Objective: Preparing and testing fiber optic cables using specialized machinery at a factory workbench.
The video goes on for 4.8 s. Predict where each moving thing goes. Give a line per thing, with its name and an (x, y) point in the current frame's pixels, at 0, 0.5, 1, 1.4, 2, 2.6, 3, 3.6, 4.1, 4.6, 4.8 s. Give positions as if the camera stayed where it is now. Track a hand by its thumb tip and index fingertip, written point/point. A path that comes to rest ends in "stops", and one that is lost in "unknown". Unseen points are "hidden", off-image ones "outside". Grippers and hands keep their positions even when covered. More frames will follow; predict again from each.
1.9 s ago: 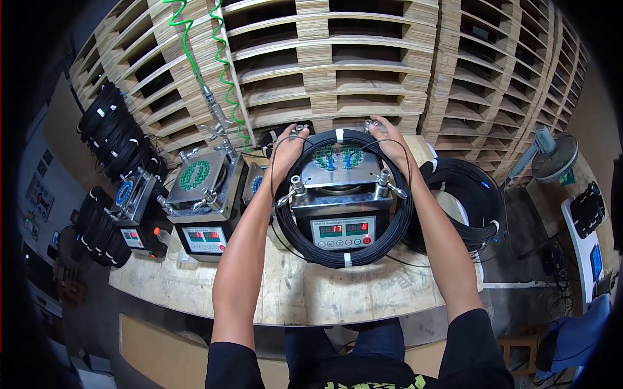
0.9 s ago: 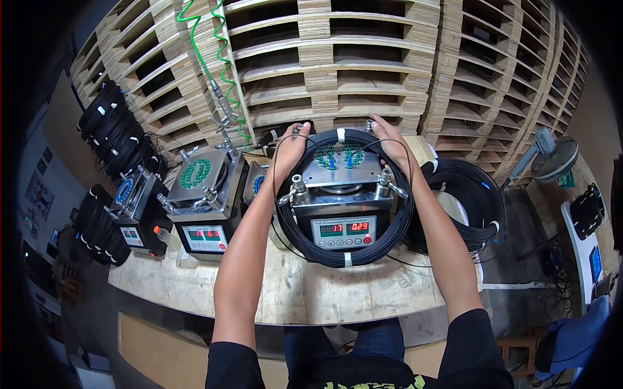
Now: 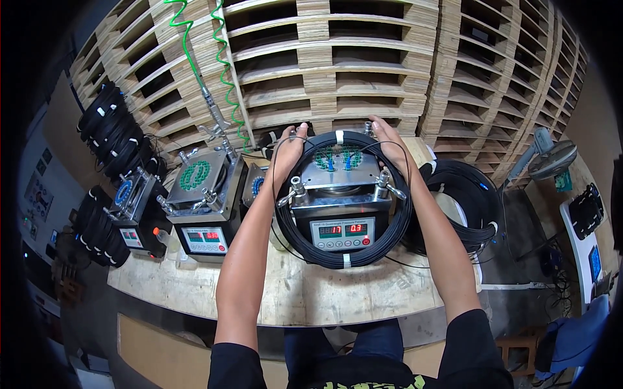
left hand: (304, 124)/(293, 127) (308, 126)/(295, 129) (305, 127)/(295, 130) (304, 127)/(294, 131) (306, 133)/(300, 133) (301, 134)/(294, 133) (302, 130)/(292, 131) (293, 126)/(290, 128) (297, 123)/(301, 127) (301, 114)/(313, 126) (301, 111)/(321, 130)
right hand: (375, 123)/(368, 120) (377, 123)/(371, 119) (375, 125)/(368, 121) (372, 126)/(368, 120) (367, 122)/(366, 132) (364, 118)/(371, 111) (356, 125)/(357, 114) (372, 121)/(372, 108) (380, 122)/(380, 109) stops

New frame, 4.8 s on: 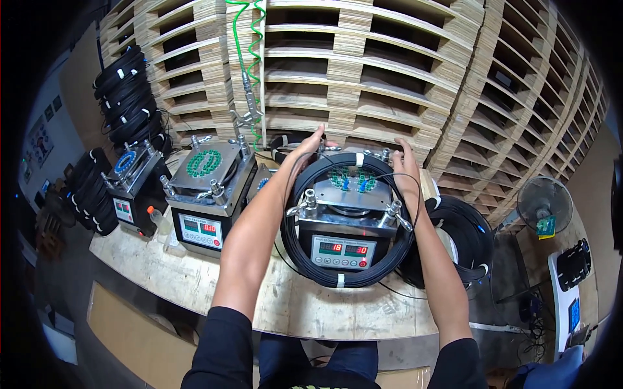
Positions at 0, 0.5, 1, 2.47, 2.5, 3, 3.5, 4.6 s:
left hand: (319, 122)/(334, 145) (277, 198)/(276, 193) (295, 210)/(288, 206) (306, 212)/(275, 174) (307, 212)/(276, 175) (302, 217)/(284, 185) (302, 214)/(281, 182) (336, 182)/(336, 172)
right hand: (392, 152)/(393, 139) (392, 153)/(394, 137) (413, 164)/(413, 150) (391, 223)/(399, 221) (387, 224)/(396, 223) (358, 204)/(362, 199) (358, 181)/(357, 175) (365, 181)/(373, 177)

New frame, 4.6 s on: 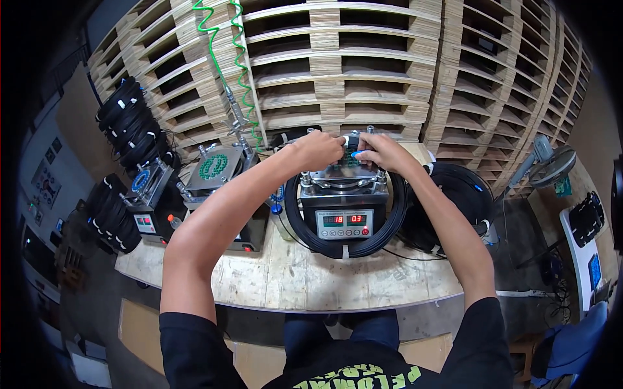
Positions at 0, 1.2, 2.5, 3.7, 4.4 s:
black fiber cable coil with blue connectors: (346, 197) (347, 197) (340, 306) stops
square metal polishing plate with green holders: (343, 166) (343, 166) (343, 166) (346, 156) (327, 134)
left hand: (333, 163)/(332, 154) (316, 167)/(306, 140) (312, 271)/(313, 255) (317, 154)/(310, 151) (312, 152)/(311, 152)
right hand: (358, 157)/(365, 154) (376, 163)/(376, 140) (369, 270)/(365, 256) (363, 148)/(369, 156) (346, 110)/(346, 117)

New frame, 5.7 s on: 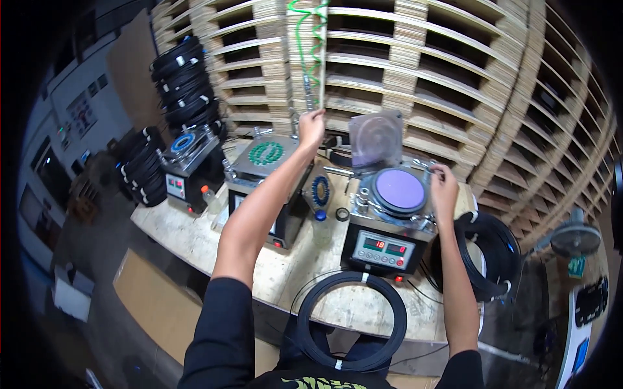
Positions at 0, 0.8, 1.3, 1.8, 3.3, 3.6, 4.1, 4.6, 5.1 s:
metal spray gun with green hose: (310, 107) (319, 95) (432, 148) (414, 185) (413, 144) (433, 144) (404, 165) (295, 83) (296, 118)
left hand: (314, 117)/(320, 112) (315, 82)/(329, 82) (375, 123)/(387, 121) (353, 155)/(352, 148) (352, 171)/(335, 146) (351, 164)/(341, 137) (395, 139)/(402, 128) (300, 66)/(303, 67) (301, 105)/(297, 97)
right hand: (432, 173)/(429, 167) (417, 165)/(418, 156) (409, 157)/(398, 148) (400, 187)/(395, 180) (407, 144)/(404, 141) (420, 143)/(414, 136) (396, 177)/(388, 169) (421, 179)/(415, 175) (426, 183)/(417, 178)

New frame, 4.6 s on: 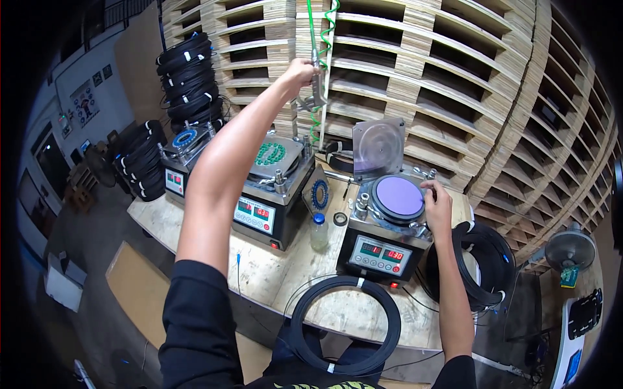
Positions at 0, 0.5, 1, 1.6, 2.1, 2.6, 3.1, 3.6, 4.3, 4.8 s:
metal spray gun with green hose: (315, 86) (313, 120) (318, 110) stops
clear plastic bottle with blue cap: (318, 232) (318, 232) (321, 232) (407, 170) (433, 203) (402, 186) (422, 198) (415, 177) (338, 160) (313, 235)
left hand: (321, 70)/(323, 71) (318, 108)/(313, 100) (326, 235)/(316, 206) (406, 177)/(392, 145) (367, 166)/(362, 152) (363, 179)/(356, 152) (363, 179)/(356, 150) (368, 170)/(358, 149) (350, 178)/(333, 151) (322, 242)/(306, 223)
right hand: (429, 190)/(423, 186) (433, 194)/(425, 189) (433, 188)/(426, 183) (413, 194)/(430, 161) (433, 218)/(431, 188) (413, 193)/(402, 179) (431, 203)/(416, 186) (415, 190)/(415, 169) (424, 178)/(428, 164) (434, 185)/(431, 174)

